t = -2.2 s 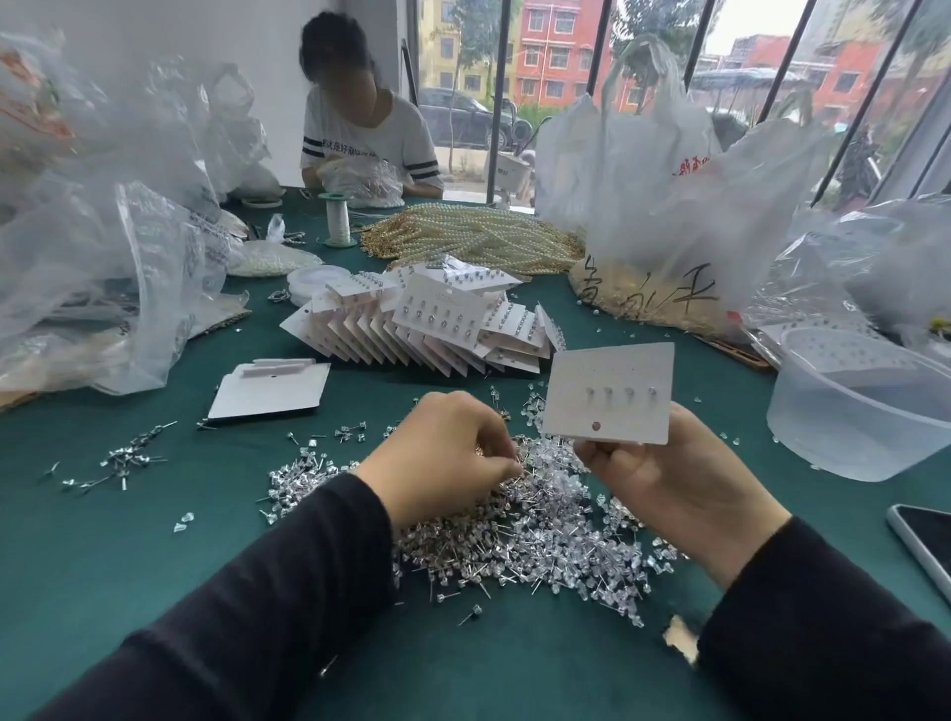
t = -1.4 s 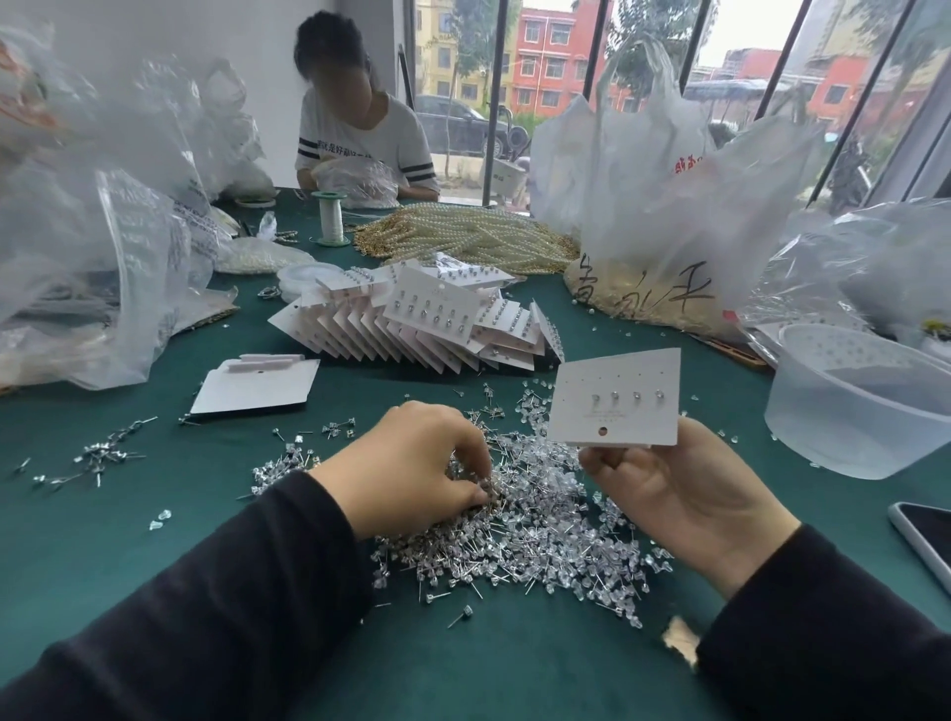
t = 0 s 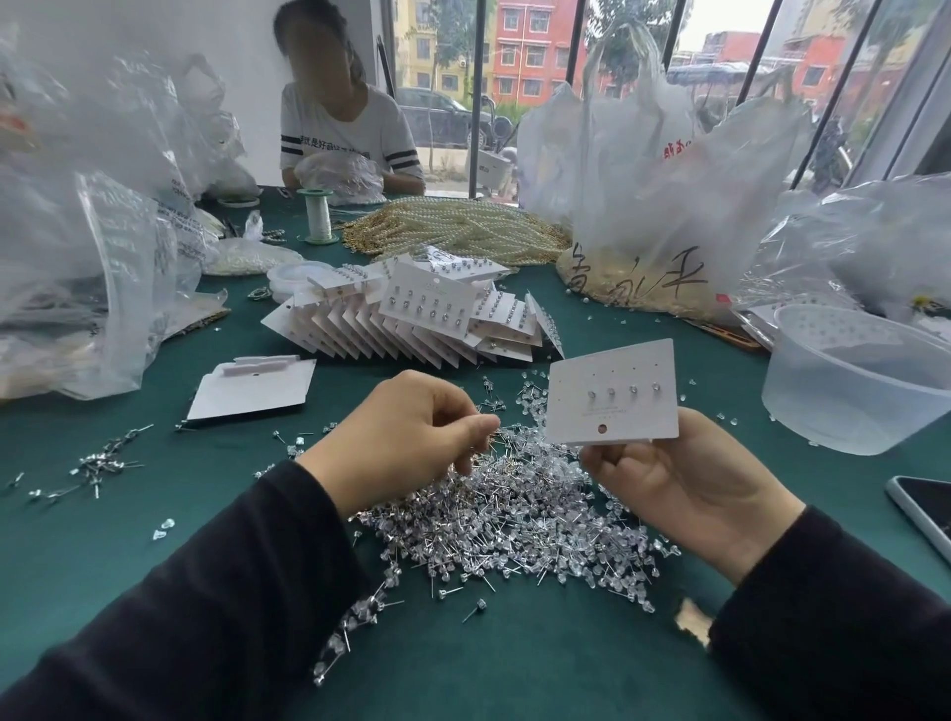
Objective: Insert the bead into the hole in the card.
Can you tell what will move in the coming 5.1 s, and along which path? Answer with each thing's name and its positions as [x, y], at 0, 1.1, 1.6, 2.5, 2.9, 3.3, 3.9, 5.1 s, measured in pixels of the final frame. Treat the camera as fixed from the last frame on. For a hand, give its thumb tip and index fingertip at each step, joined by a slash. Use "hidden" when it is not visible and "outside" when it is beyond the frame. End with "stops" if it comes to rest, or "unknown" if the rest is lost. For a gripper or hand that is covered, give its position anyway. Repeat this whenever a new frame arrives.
white earring display card: [612, 394] [590, 414] [552, 453] [507, 444] [507, 454] [506, 459] [518, 477] [524, 480]
left hand: [501, 418]/[489, 452] [546, 430]/[549, 420] [550, 404]/[567, 435] [503, 417]/[513, 423] [510, 420]/[515, 431] [506, 423]/[515, 447] [516, 428]/[517, 455] [522, 423]/[517, 451]
right hand: [613, 404]/[579, 382] [588, 426]/[541, 396] [552, 429]/[549, 429] [656, 427]/[642, 434] [655, 435]/[650, 444] [627, 394]/[626, 397] [533, 437]/[534, 438] [534, 439]/[539, 449]

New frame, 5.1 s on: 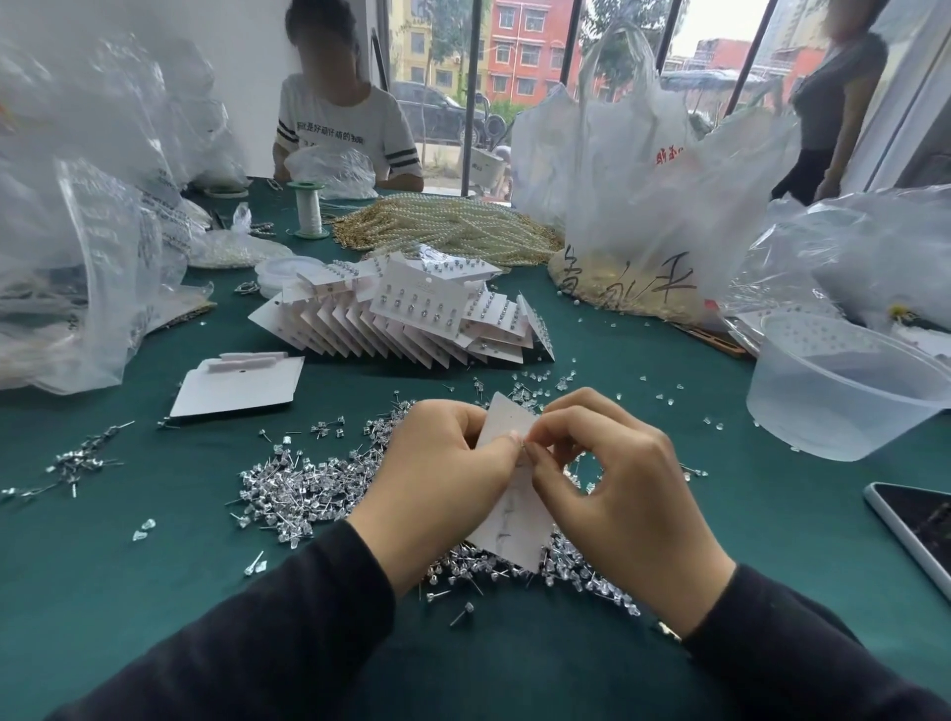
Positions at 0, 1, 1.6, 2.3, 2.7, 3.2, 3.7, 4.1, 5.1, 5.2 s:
white earring display card: [514, 483] [623, 393] [621, 395] [622, 394] [621, 396] [619, 397] [612, 404] [610, 411] [533, 485] [519, 495]
left hand: [513, 426]/[507, 454] [502, 469]/[483, 462] [490, 418]/[457, 454] [491, 462]/[485, 462] [476, 427]/[464, 456] [511, 452]/[477, 460] [503, 395]/[479, 442] [527, 414]/[530, 408] [527, 379]/[538, 440] [534, 395]/[539, 443]
right hand: [525, 442]/[530, 453] [610, 413]/[585, 388] [615, 415]/[590, 390] [627, 425]/[589, 389] [634, 430]/[593, 390] [615, 421]/[594, 391] [643, 447]/[574, 396] [610, 413]/[564, 385] [536, 441]/[520, 436] [528, 444]/[521, 432]

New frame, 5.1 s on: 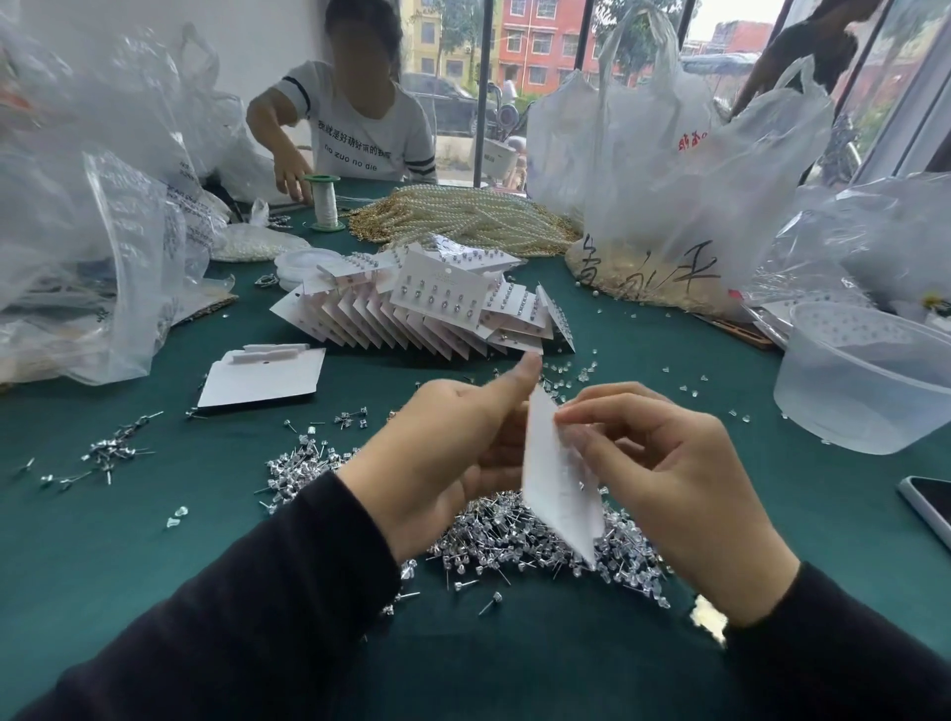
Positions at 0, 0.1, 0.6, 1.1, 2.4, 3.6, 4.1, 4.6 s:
white earring display card: [560, 476] [546, 486] [544, 484] [517, 469] [530, 483] [530, 493] [537, 493] [535, 499]
left hand: [555, 369]/[565, 431] [563, 385]/[565, 434] [560, 426]/[572, 436] [522, 403]/[538, 435] [532, 409]/[537, 448] [533, 411]/[498, 463] [544, 407]/[519, 454] [543, 420]/[502, 471]
right hand: [562, 432]/[548, 426] [555, 434]/[548, 423] [567, 424]/[570, 431] [697, 356]/[690, 351] [611, 403]/[617, 395] [562, 438]/[558, 440] [558, 434]/[553, 433] [558, 446]/[556, 452]

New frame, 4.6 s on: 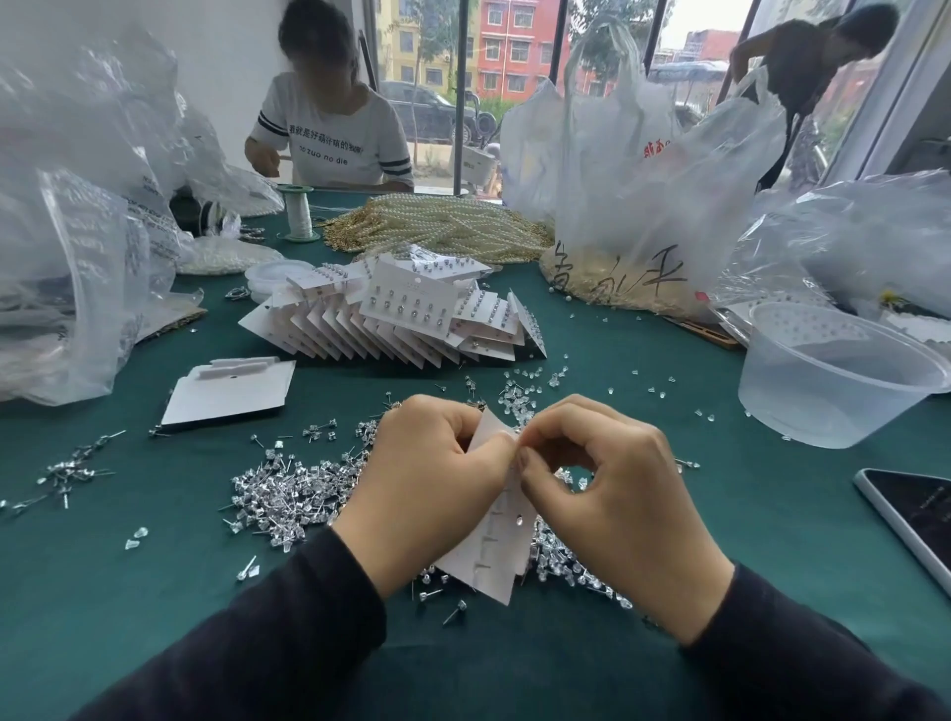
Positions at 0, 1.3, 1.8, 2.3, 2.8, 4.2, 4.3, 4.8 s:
white earring display card: [498, 505] [472, 435] [474, 437] [475, 438] [475, 438] [466, 440] stops
left hand: [505, 427]/[465, 480] [293, 519]/[310, 463] [311, 446]/[291, 463] [321, 444]/[299, 453] [348, 419]/[352, 426] [399, 425]/[405, 418] [398, 419]/[403, 411] [431, 477]/[420, 419]
right hand: [520, 453]/[518, 458] [474, 413]/[458, 412] [479, 413]/[464, 412] [480, 411]/[465, 413] [481, 411]/[465, 416] [466, 417]/[450, 411] [468, 416]/[450, 411] [479, 433]/[449, 423]

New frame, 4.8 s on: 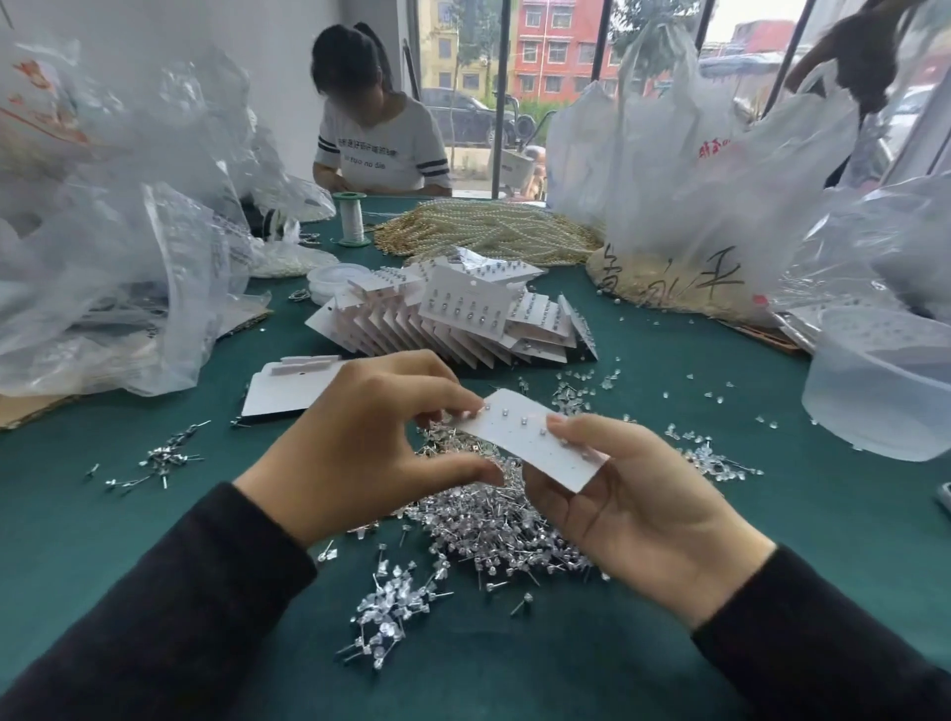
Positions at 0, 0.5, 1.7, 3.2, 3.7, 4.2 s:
white earring display card: [530, 437] [448, 326] [491, 375] [488, 369] [492, 365] [528, 412]
left hand: [505, 472]/[489, 417] [442, 364]/[446, 398] [490, 405]/[483, 440] [491, 401]/[491, 437] [489, 398]/[486, 443] [364, 460]/[363, 428]
right hand: [550, 432]/[515, 422] [692, 393]/[660, 389] [503, 417]/[505, 419] [500, 420]/[500, 430] [491, 427]/[487, 433] [529, 386]/[528, 385]

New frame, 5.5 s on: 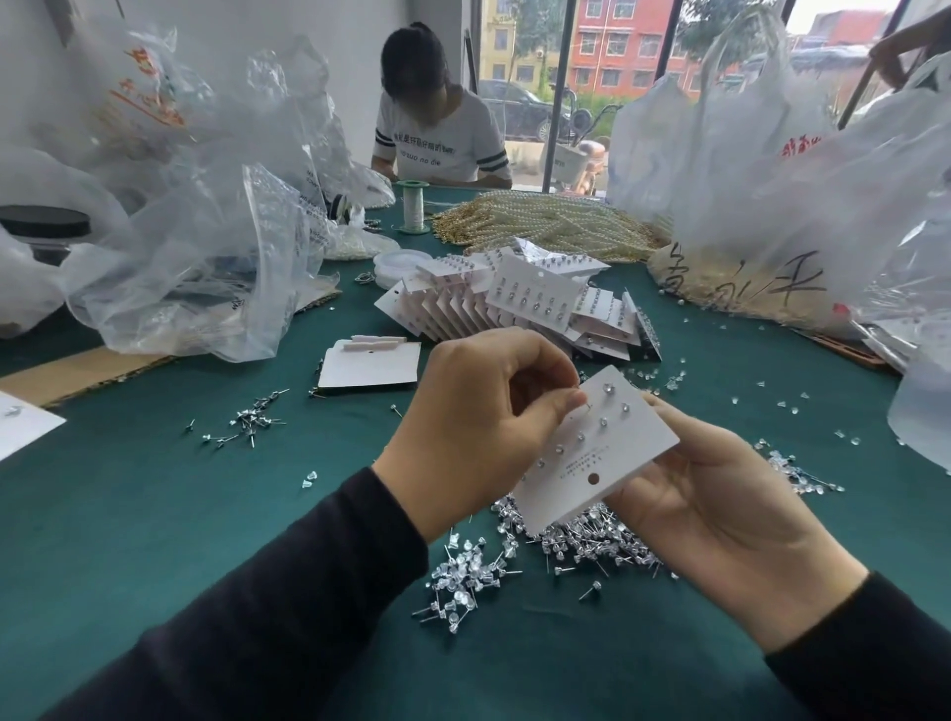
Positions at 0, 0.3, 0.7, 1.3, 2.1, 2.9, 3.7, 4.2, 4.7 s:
white earring display card: [588, 449] [597, 433] [525, 358] [463, 379] [439, 388] [449, 402] [458, 395] [460, 396] [463, 403]
left hand: [581, 396]/[579, 386] [646, 446]/[604, 395] [543, 364]/[549, 370] [488, 359]/[488, 346] [469, 371]/[466, 359] [476, 380]/[467, 374] [491, 377]/[490, 373] [491, 375]/[495, 372] [486, 377]/[488, 387]
right hand: [657, 423]/[584, 388] [652, 417]/[578, 390] [595, 423]/[556, 377] [470, 597]/[456, 590] [449, 583]/[447, 592] [534, 435]/[525, 422] [495, 379]/[490, 363] [498, 383]/[490, 370] [499, 384]/[491, 372]

